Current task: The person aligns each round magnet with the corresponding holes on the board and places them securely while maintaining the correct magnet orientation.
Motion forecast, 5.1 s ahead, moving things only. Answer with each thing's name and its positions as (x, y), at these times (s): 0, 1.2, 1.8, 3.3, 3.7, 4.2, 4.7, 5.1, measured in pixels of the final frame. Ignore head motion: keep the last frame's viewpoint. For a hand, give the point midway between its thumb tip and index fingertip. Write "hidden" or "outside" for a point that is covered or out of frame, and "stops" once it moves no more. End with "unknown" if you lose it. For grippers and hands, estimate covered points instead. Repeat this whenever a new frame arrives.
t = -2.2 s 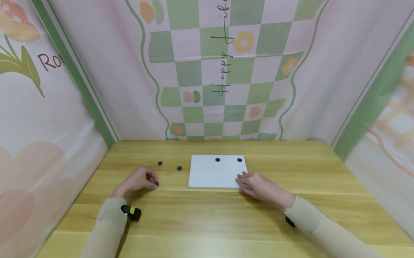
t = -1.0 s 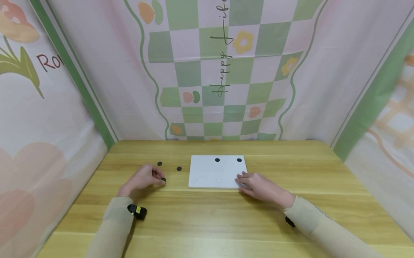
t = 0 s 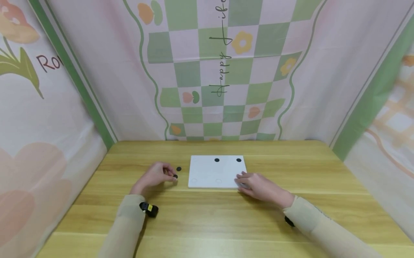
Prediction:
round black magnet: (175, 176) (188, 176) (194, 175) (209, 177) (214, 177) (217, 178) stops
left hand: (184, 177) (196, 177) (203, 177) (219, 178) (223, 179) (227, 180) stops

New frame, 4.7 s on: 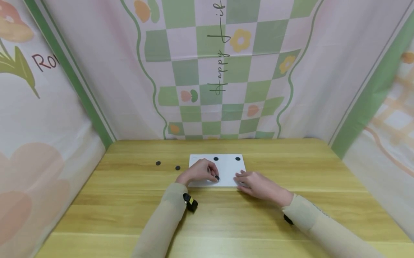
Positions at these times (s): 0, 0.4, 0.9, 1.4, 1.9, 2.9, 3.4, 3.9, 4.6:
left hand: (226, 179) (227, 179) (227, 180) (227, 180) (227, 180) (226, 180) (219, 176) (211, 172) (201, 169)

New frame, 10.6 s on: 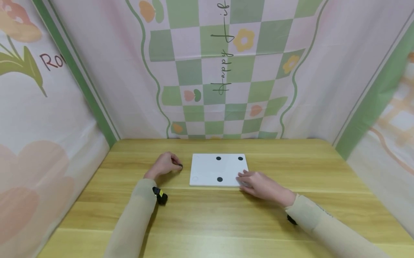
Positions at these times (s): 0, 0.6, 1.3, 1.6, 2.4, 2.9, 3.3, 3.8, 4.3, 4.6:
round black magnet: (181, 166) (182, 165) (185, 164) (186, 164) (189, 166) (190, 168) (191, 170) (192, 172) (193, 174) (195, 175)
left hand: (190, 166) (191, 167) (194, 166) (195, 166) (198, 168) (199, 170) (200, 171) (201, 173) (202, 176) (204, 176)

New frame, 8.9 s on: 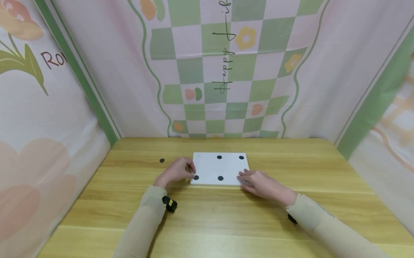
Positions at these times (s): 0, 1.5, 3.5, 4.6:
left hand: (203, 175) (184, 157) (171, 159) (171, 160)

